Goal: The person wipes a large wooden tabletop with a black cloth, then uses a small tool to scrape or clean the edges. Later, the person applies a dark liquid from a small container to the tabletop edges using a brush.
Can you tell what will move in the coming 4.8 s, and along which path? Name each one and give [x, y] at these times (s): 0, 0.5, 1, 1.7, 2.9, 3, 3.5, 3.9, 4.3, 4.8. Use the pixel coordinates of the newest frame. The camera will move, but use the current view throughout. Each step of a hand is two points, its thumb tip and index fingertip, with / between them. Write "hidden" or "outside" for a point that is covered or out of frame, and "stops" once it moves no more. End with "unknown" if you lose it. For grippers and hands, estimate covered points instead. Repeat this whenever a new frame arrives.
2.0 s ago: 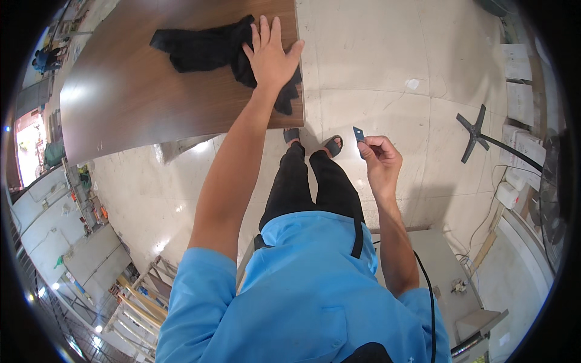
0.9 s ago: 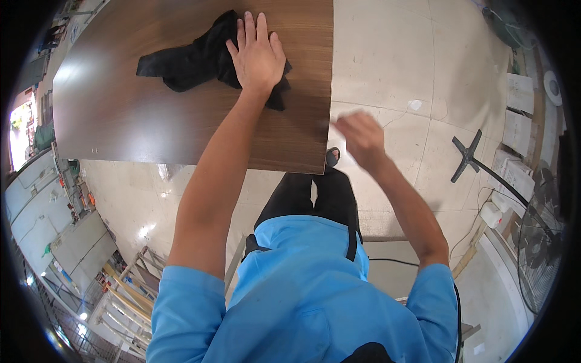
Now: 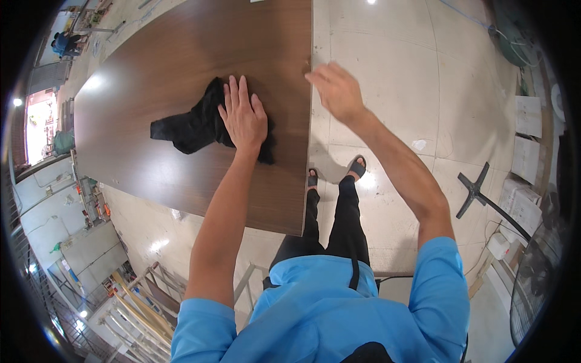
black cloth: [207, 123] [206, 125] [209, 124] [211, 99] [241, 37] [238, 37] [213, 56] [213, 53] [213, 54] [212, 48]
small metal scraper blade: [308, 76] [316, 50] [440, 261] [311, 17] [366, 56] [353, 39] [340, 9] outside outside outside
left hand: [254, 96]/[241, 78] [254, 99]/[242, 80] [254, 101]/[241, 84] [263, 62]/[246, 48] outside outside [245, 17]/[235, 7] [244, 19]/[235, 7] [242, 21]/[234, 8] [238, 24]/[230, 12]
right hand: [318, 85]/[313, 79] [327, 59]/[318, 54] [437, 267]/[439, 265] [319, 20]/[314, 17] [371, 62]/[371, 57] [359, 45]/[359, 40] [317, 62]/[307, 55] [324, 57]/[313, 51] outside outside

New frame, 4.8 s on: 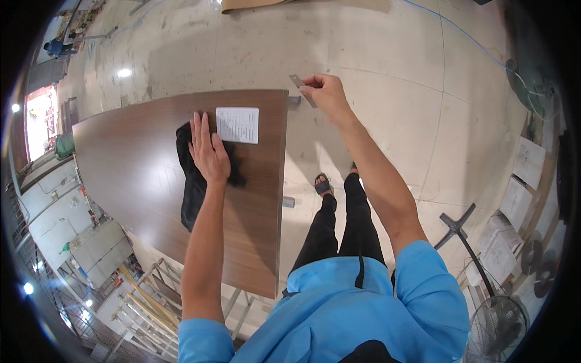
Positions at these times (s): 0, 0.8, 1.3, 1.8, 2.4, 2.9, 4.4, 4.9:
black cloth: [194, 172] [212, 176] [200, 167] [204, 172] [175, 144] [184, 134] [130, 170] [130, 170]
small metal scraper blade: [302, 90] [397, 115] [390, 50] outside outside outside outside outside
left hand: [215, 135]/[205, 114] [259, 100]/[218, 105] [188, 106]/[172, 116] [209, 113]/[191, 130] [152, 140]/[145, 164] [170, 111]/[151, 130] [130, 114]/[124, 121] [137, 110]/[129, 115]
right hand: [296, 85]/[296, 81] [398, 112]/[397, 115] [441, 99]/[448, 108] outside outside outside outside outside

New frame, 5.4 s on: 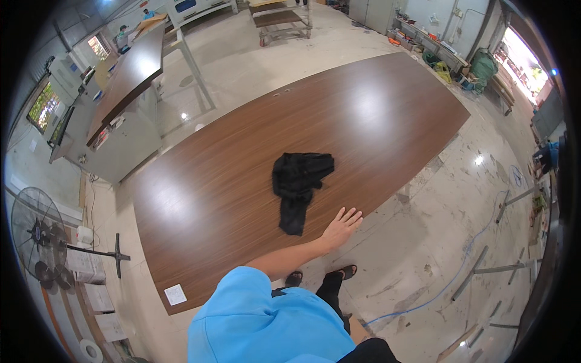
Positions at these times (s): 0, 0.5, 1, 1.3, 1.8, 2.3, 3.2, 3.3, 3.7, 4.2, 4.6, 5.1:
black cloth: [297, 184] [297, 184] [297, 184] [297, 184] [294, 177] [330, 179] [364, 141] [361, 140] [364, 141] [393, 151] [406, 126] [413, 121]
small metal scraper blade: [379, 333] [387, 325] [406, 247] [402, 185] [383, 221] [358, 260] [409, 203] [420, 173] [385, 184] [404, 219] [416, 180] [428, 159]
left hand: [350, 231]/[360, 219] [371, 213]/[381, 197] [370, 215]/[382, 200] [318, 232]/[328, 214] [282, 212]/[278, 195] [345, 221]/[351, 198] [383, 148]/[383, 138] [380, 145]/[379, 135] [381, 147]/[379, 135] [421, 164]/[421, 147] [426, 134]/[427, 126] [422, 130]/[424, 123]
right hand: [374, 312]/[376, 315] [385, 327]/[386, 328] [405, 248]/[406, 247] [403, 189]/[403, 186] [372, 225]/[371, 217] [354, 261]/[356, 259] [408, 200]/[409, 198] [419, 175]/[420, 174] [385, 195]/[389, 188] [401, 220]/[403, 218] [416, 182]/[417, 179] [429, 161]/[430, 158]

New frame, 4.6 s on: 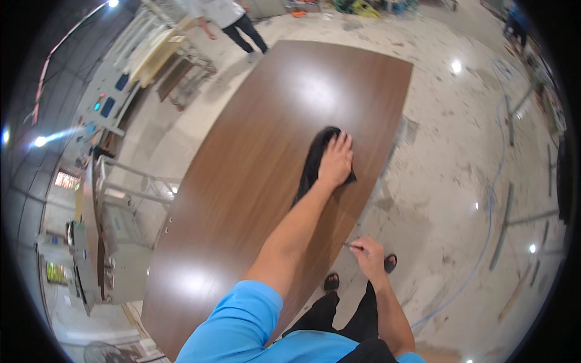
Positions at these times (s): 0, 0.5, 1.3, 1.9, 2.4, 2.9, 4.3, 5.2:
black cloth: [315, 163] [308, 168] [308, 169] [310, 166] [319, 136] [367, 79] [473, 73] [506, 43]
small metal scraper blade: [351, 246] [362, 201] [372, 173] [412, 78] [461, 114] [479, 139] hidden hidden
left hand: [351, 153]/[349, 137] [338, 158]/[339, 142] [334, 163]/[335, 146] [334, 178]/[330, 157] [329, 111]/[314, 108] [398, 98]/[392, 80] [477, 79]/[475, 79] [502, 31]/[503, 36]
right hand: [352, 249]/[352, 245] [366, 203]/[366, 197] [373, 174]/[373, 170] [412, 80]/[411, 77] [463, 114]/[461, 115] [478, 137]/[478, 139] unknown

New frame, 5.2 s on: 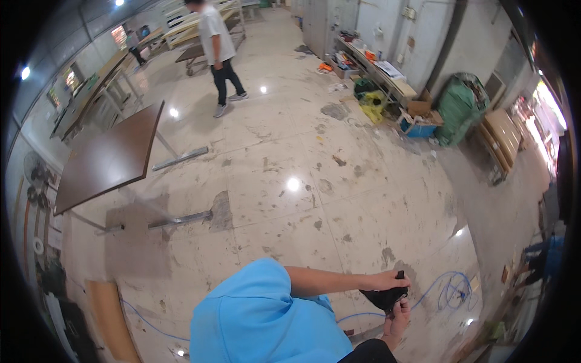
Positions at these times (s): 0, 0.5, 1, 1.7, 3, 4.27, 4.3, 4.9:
black cloth: [385, 296] [491, 335] outside outside hidden hidden hidden hidden
left hand: [407, 280]/[408, 284] [382, 227]/[379, 229] [381, 233]/[375, 234] [482, 221]/[477, 222] [483, 321]/[484, 318] outside outside [467, 362]/[468, 362]
right hand: [397, 303]/[400, 300] [483, 355]/[486, 353] unknown

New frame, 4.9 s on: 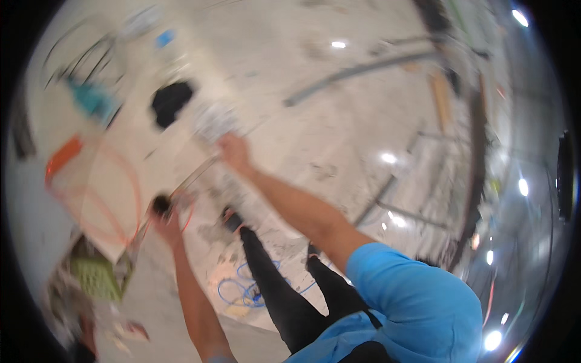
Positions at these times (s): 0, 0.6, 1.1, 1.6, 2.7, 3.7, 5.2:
small round container of dark liquid: [162, 206] [467, 314] [464, 334] [454, 317] [483, 257] [492, 210] [490, 192]
thin white swab brush: [285, 249] [400, 279] [431, 315] [422, 327] [457, 251] hidden [468, 207]
white rag: [216, 124] [360, 260] [416, 309] [430, 306] [458, 240] [468, 201] [469, 199]
left hand: [173, 203]/[155, 197] [332, 300]/[345, 280] [403, 321]/[409, 310] [421, 315]/[426, 308] [454, 250]/[457, 242] [470, 207]/[470, 203] [474, 186]/[474, 186]
right hand: [220, 147]/[220, 147] [383, 285]/[376, 287] [418, 311]/[416, 309] [418, 327]/[417, 324] [448, 249]/[448, 246] [466, 203]/[466, 201] [467, 207]/[466, 207]

